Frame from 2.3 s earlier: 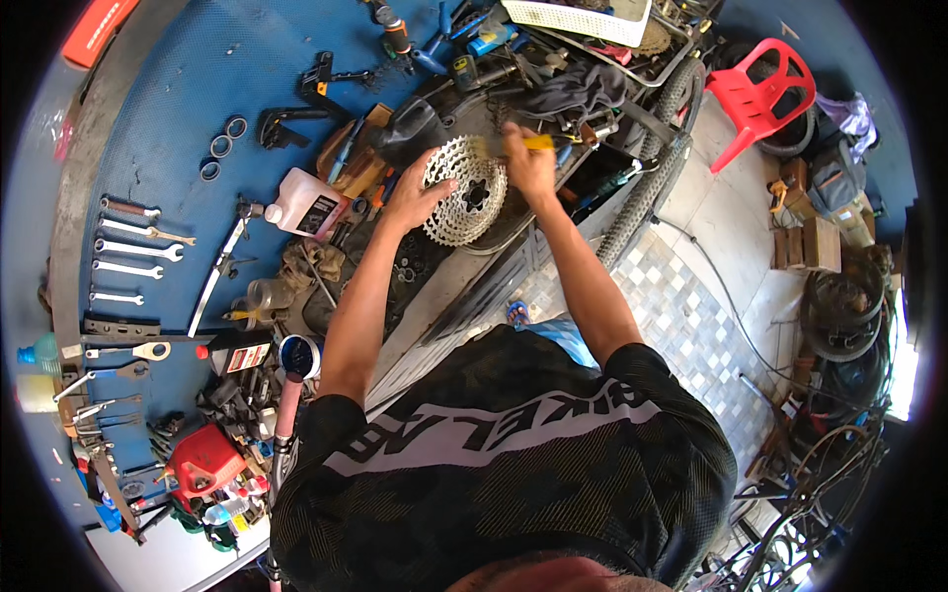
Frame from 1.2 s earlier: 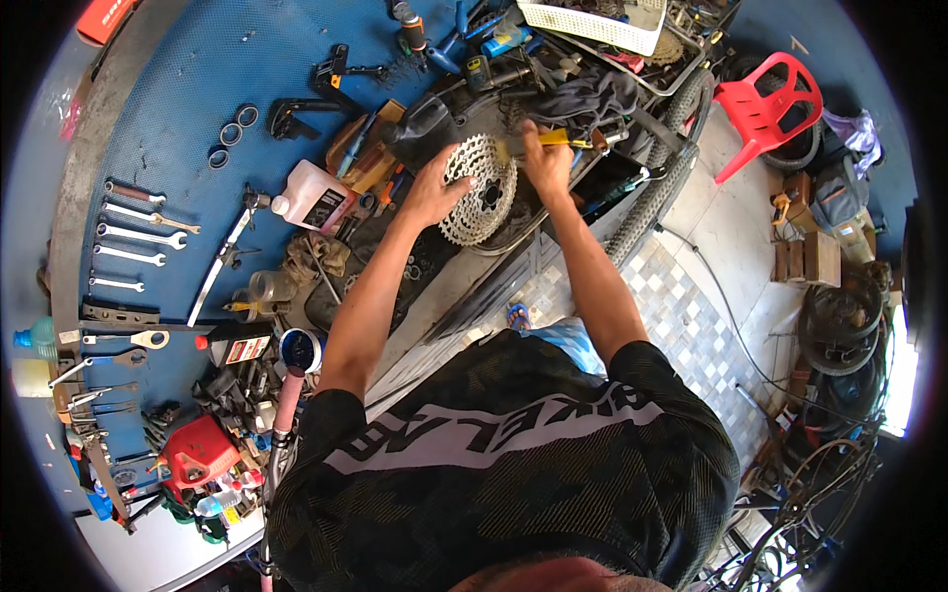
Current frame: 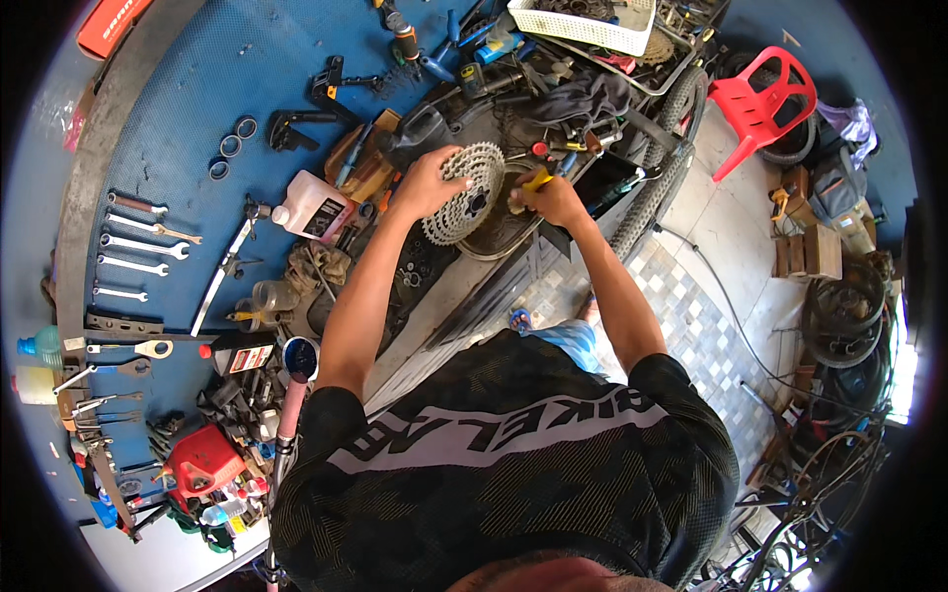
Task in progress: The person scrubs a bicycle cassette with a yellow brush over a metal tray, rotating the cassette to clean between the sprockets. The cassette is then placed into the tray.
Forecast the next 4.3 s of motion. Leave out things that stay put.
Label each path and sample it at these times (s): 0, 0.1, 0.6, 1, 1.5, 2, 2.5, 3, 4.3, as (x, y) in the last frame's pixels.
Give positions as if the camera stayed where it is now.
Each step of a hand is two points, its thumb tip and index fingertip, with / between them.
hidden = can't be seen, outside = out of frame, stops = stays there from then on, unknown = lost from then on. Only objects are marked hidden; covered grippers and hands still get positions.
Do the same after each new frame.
yellow-handled brush: (535, 184) (534, 185) (525, 186) (507, 147) (511, 140) (532, 135) (517, 134) (519, 180) (511, 150)
right hand: (514, 187)/(524, 181) (511, 197)/(521, 186) (512, 204)/(523, 191) (489, 151)/(488, 140) (491, 144)/(489, 133) (509, 138)/(508, 129) (501, 140)/(499, 128) (516, 190)/(518, 179) (496, 151)/(499, 141)

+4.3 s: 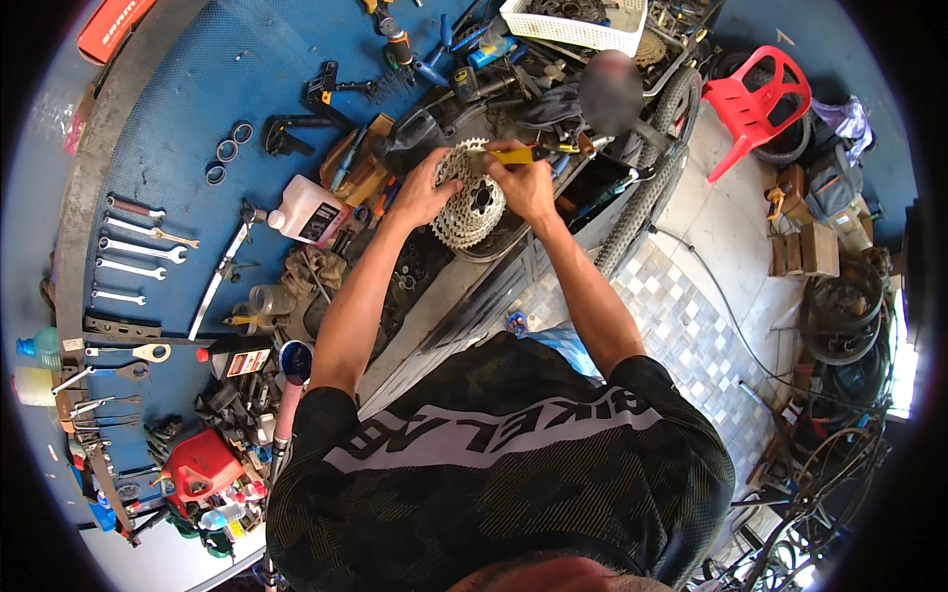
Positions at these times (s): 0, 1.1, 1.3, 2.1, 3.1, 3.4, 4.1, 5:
silver bicycle cassette: (465, 194) (460, 197) (463, 194) (466, 190) (479, 200) (468, 228) (456, 162) (469, 175)
yellow-handled brush: (505, 157) (485, 156) (528, 145) (540, 163) (537, 184) (543, 234) (533, 213) (533, 178)
left hand: (463, 183)/(451, 148) (462, 183)/(453, 151) (458, 180)/(443, 150) (458, 178)/(448, 148) (420, 188)/(460, 224) (431, 211)/(455, 206) (420, 171)/(439, 150) (435, 163)/(443, 159)
right hand: (490, 159)/(493, 148) (470, 159)/(471, 142) (497, 149)/(498, 137) (523, 168)/(521, 155) (518, 190)/(513, 176) (528, 225)/(511, 216) (521, 220)/(531, 205) (518, 167)/(513, 176)

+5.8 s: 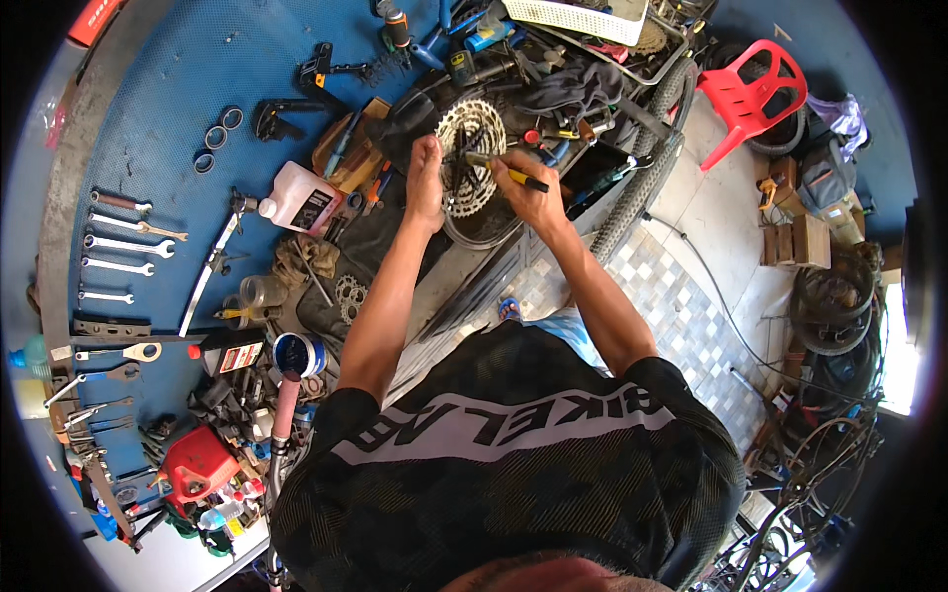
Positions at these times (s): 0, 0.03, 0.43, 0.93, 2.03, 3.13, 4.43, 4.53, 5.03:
silver bicycle cassette: (470, 157) (472, 155) (468, 155) (446, 149) (465, 155) (466, 143) (454, 151) (451, 151) (465, 160)
yellow-handled brush: (507, 172) (501, 170) (498, 159) (518, 176) (475, 193) (501, 164) (506, 151) (528, 146) (511, 152)
left hand: (428, 132)/(441, 135) (431, 132)/(444, 135) (445, 133)/(451, 138) (396, 131)/(420, 126) (421, 124)/(445, 131) (438, 137)/(440, 130) (399, 134)/(434, 126) (400, 133)/(433, 127) (416, 136)/(436, 136)
right hand: (486, 158)/(488, 157) (484, 160)/(485, 158) (483, 151)/(487, 149) (507, 174)/(511, 168) (474, 191)/(468, 181) (478, 158)/(487, 162) (496, 137)/(497, 151) (505, 131)/(506, 147) (489, 141)/(497, 155)

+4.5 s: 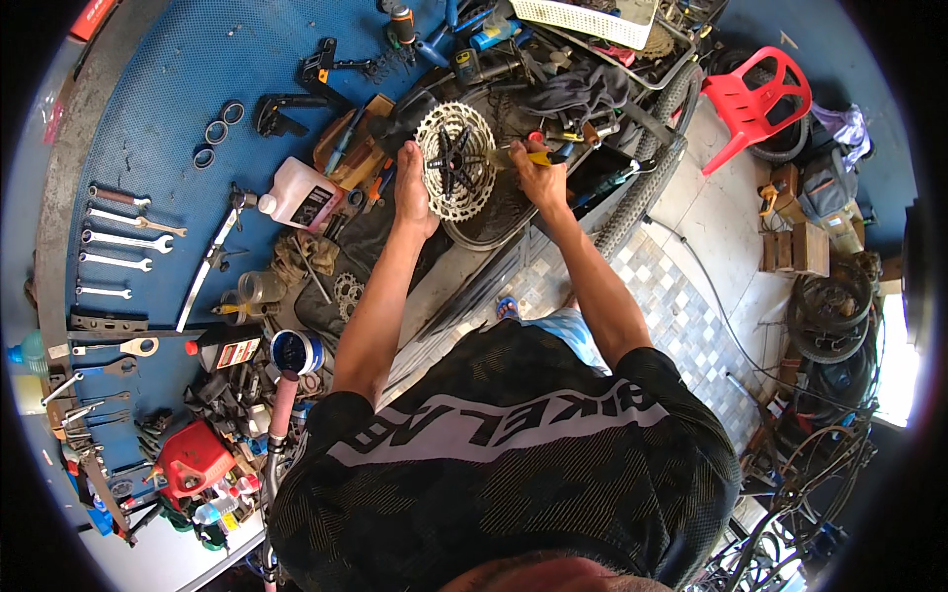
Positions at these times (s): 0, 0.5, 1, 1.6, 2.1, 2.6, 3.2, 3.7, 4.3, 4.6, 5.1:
silver bicycle cassette: (453, 161) (467, 170) (445, 169) (454, 165) (460, 171) (455, 179) (455, 184) (465, 176) (460, 175) (463, 178) (455, 177)
yellow-handled brush: (530, 157) (513, 162) (516, 199) (497, 137) (526, 150) (519, 192) (490, 149) (519, 141) (528, 185) (509, 139) (530, 172)
left hand: (402, 142)/(435, 136) (419, 146)/(438, 145) (383, 149)/(426, 141) (400, 146)/(428, 140) (430, 149)/(436, 146) (449, 157)/(430, 134) (456, 154)/(446, 134) (458, 149)/(447, 127) (449, 154)/(438, 131) (455, 154)/(447, 133) (443, 155)/(431, 135)
right hand: (508, 141)/(508, 157) (491, 151)/(499, 165) (500, 199)/(511, 187) (476, 125)/(479, 147) (501, 140)/(508, 151) (504, 188)/(517, 179) (477, 145)/(478, 128) (500, 134)/(502, 127) (517, 181)/(526, 176) (494, 131)/(497, 132) (513, 166)/(521, 163)

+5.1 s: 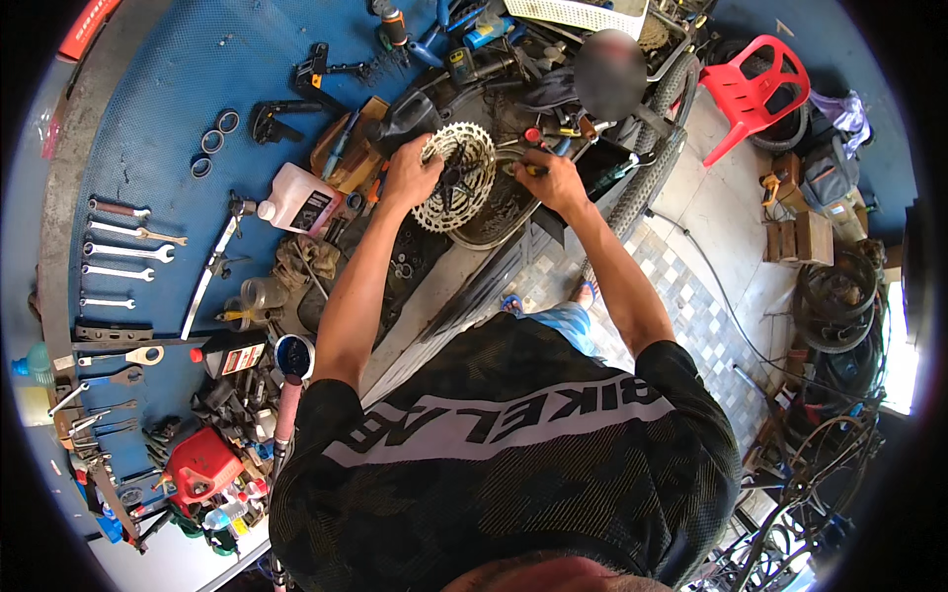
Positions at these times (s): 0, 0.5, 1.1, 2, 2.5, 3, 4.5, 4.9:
yellow-handled brush: (529, 169) (509, 158) (520, 160) (537, 157) (519, 161) (526, 180) (519, 153) (525, 184)
left hand: (440, 154)/(428, 135) (451, 151)/(440, 128) (458, 146)/(446, 121) (447, 149)/(439, 127) (448, 151)/(438, 129) stops
right hand: (512, 163)/(519, 160) (495, 150)/(501, 151) (504, 149)/(509, 152) (513, 158)/(517, 156) (501, 161)/(510, 158) (511, 176)/(520, 173) (498, 151)/(505, 160) (512, 191)/(518, 179)

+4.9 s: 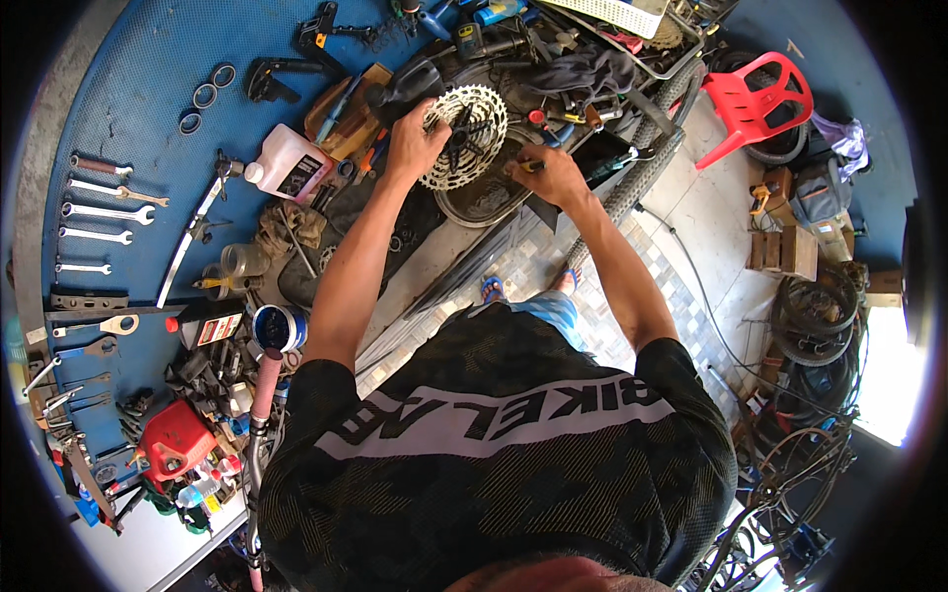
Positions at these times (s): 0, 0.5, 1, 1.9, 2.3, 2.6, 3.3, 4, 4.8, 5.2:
silver bicycle cassette: (462, 138) (473, 130) (478, 129) (455, 139) (442, 124) (451, 123) (463, 108) (469, 111) (470, 121) (459, 123)
yellow-handled brush: (526, 166) (501, 174) (498, 175) (550, 139) (522, 143) (523, 159) (507, 166) (520, 170) (498, 166) (524, 154)
left hand: (445, 121)/(436, 101) (461, 115)/(454, 92) (466, 116)/(458, 92) (419, 135)/(427, 116) (403, 136)/(415, 109) (417, 134)/(424, 100) (435, 111)/(437, 84) (445, 116)/(446, 84) (448, 126)/(450, 92) (431, 124)/(433, 94)
right hand: (512, 171)/(519, 160) (487, 167)/(491, 158) (485, 167)/(491, 160) (529, 133)/(532, 130) (504, 134)/(509, 134) (503, 141)/(508, 141) (492, 150)/(490, 162) (496, 158)/(497, 167) (481, 173)/(479, 162) (508, 153)/(513, 144)

